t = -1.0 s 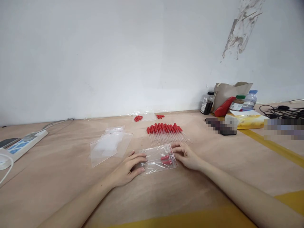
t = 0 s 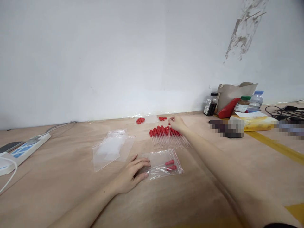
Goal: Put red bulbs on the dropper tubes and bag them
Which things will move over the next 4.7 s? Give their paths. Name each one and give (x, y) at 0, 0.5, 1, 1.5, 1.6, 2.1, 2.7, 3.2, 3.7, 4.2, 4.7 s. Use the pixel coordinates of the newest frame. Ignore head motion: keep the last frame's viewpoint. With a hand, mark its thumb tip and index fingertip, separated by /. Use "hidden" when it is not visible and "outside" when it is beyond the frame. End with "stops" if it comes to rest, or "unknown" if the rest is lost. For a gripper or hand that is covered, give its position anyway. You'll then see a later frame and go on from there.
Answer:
dropper with red bulb: (170, 125) (190, 145) (172, 159) (168, 160) (168, 160) (168, 160) (168, 160) (168, 160) (168, 160) hidden hidden
dropper with red bulb: hidden hidden hidden hidden hidden (185, 135) (182, 131) (191, 142) (185, 148) (170, 158) (166, 157)
left hand: (147, 174)/(152, 167) (148, 173)/(153, 163) (148, 174)/(154, 161) (148, 173)/(154, 162) (148, 173)/(154, 162) (148, 173)/(150, 167) (148, 174)/(152, 165) (148, 174)/(152, 165) (148, 173)/(153, 164) (148, 172)/(153, 161) (148, 172)/(152, 159)
right hand: (169, 120)/(169, 121) (195, 137)/(198, 140) (179, 159)/(179, 156) (175, 159)/(172, 163) (175, 158)/(172, 162) (187, 134)/(189, 133) (181, 132)/(184, 128) (186, 142)/(193, 136) (183, 147)/(186, 144) (173, 155)/(175, 154) (173, 155)/(172, 156)

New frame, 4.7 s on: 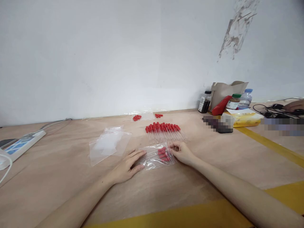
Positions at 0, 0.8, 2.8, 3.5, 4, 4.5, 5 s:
dropper with red bulb: hidden hidden (184, 124) (182, 141) (184, 141) (183, 142) (169, 151)
left hand: (143, 165)/(147, 153) (144, 167)/(148, 155) (142, 164)/(148, 156) (147, 167)/(150, 154) (146, 167)/(150, 156) (146, 167)/(151, 159) (146, 167)/(152, 157)
right hand: (167, 150)/(167, 150) (169, 163)/(169, 157) (182, 128)/(182, 124) (181, 139)/(186, 137) (182, 139)/(188, 138) (182, 141)/(186, 139) (173, 149)/(173, 149)

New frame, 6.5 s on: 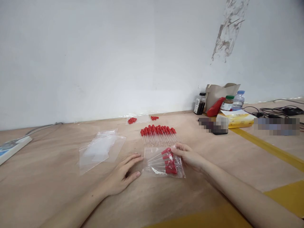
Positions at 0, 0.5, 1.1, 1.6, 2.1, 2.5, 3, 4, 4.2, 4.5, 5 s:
clear zip bag: (163, 162) (191, 127) (189, 132) stops
clear zip bag: (110, 148) (110, 145) (112, 145) (156, 169) (157, 168) (157, 168) hidden hidden (158, 166) (157, 166) (156, 164)
dropper with red bulb: hidden hidden hidden (175, 134) (172, 130) (174, 128) (181, 141) (179, 145) (177, 146) (167, 156) (159, 160)
left hand: (138, 172)/(144, 159) (121, 152)/(117, 146) (115, 150)/(117, 150) (141, 188)/(151, 172) unknown
right hand: (170, 148)/(170, 151) (202, 126)/(199, 125) (193, 132)/(197, 129) (178, 134)/(178, 131) (170, 134)/(171, 130) (173, 129)/(174, 124) (178, 139)/(182, 132) (177, 141)/(181, 135) (176, 143)/(179, 141) (172, 156)/(172, 154) (163, 161)/(164, 159)

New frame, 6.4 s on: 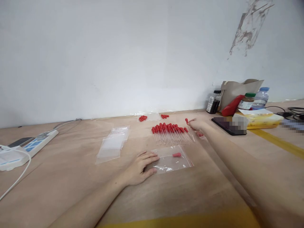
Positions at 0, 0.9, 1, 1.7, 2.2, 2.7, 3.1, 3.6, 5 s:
dropper with red bulb: (189, 125) (195, 139) (192, 142) (172, 155) hidden hidden hidden hidden hidden
dropper with red bulb: hidden hidden hidden (189, 133) (188, 132) (198, 135) (195, 140) (186, 145) hidden
right hand: (186, 125)/(186, 125) (193, 138)/(199, 135) (191, 140)/(198, 138) (181, 152)/(178, 153) (188, 132)/(189, 130) (195, 133)/(200, 125) (192, 138)/(197, 134) (187, 143)/(188, 141) (184, 136)/(185, 133)

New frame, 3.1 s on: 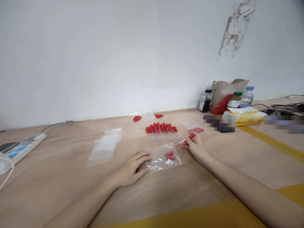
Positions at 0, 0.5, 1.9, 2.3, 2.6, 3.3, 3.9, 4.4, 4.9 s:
dropper with red bulb: (187, 139) (178, 144) hidden hidden hidden hidden hidden hidden hidden
dropper with red bulb: hidden (177, 132) (178, 132) (185, 132) (187, 137) (173, 150) (166, 154) hidden hidden
dropper with red bulb: hidden hidden hidden hidden hidden hidden (177, 132) (178, 132) (187, 134)
right hand: (185, 137)/(190, 133) (180, 142)/(181, 140) (178, 135)/(179, 132) (182, 132)/(185, 123) (183, 135)/(190, 129) (176, 151)/(175, 149) (172, 150)/(174, 153) (178, 131)/(180, 131) (186, 132)/(188, 123)

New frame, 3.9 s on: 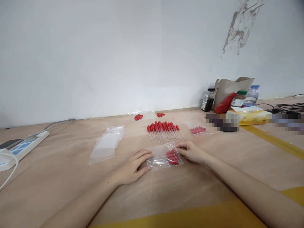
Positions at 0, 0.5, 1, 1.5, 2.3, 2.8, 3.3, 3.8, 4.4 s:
clear zip bag: (164, 156) (165, 157) (165, 157) (165, 156) (164, 156) (167, 155) (193, 124) stops
clear zip bag: hidden hidden hidden hidden (104, 148) (104, 148) (102, 149) (103, 147) (154, 160)
dropper with red bulb: (179, 131) (180, 131) (189, 133) (180, 142) (166, 149) hidden hidden hidden hidden
left hand: (149, 168)/(155, 156) (149, 168)/(155, 157) (150, 168)/(156, 157) (149, 168)/(155, 156) (150, 168)/(155, 155) (149, 168)/(155, 156) (120, 144)/(114, 138) (112, 145)/(111, 146) (148, 171)/(154, 158)
right hand: (174, 149)/(175, 152) (179, 130)/(181, 130) (188, 131)/(190, 122) (183, 138)/(184, 136) (172, 146)/(170, 148) (175, 149)/(178, 150) (201, 123)/(201, 123) (197, 126)/(206, 127) (182, 134)/(183, 131)

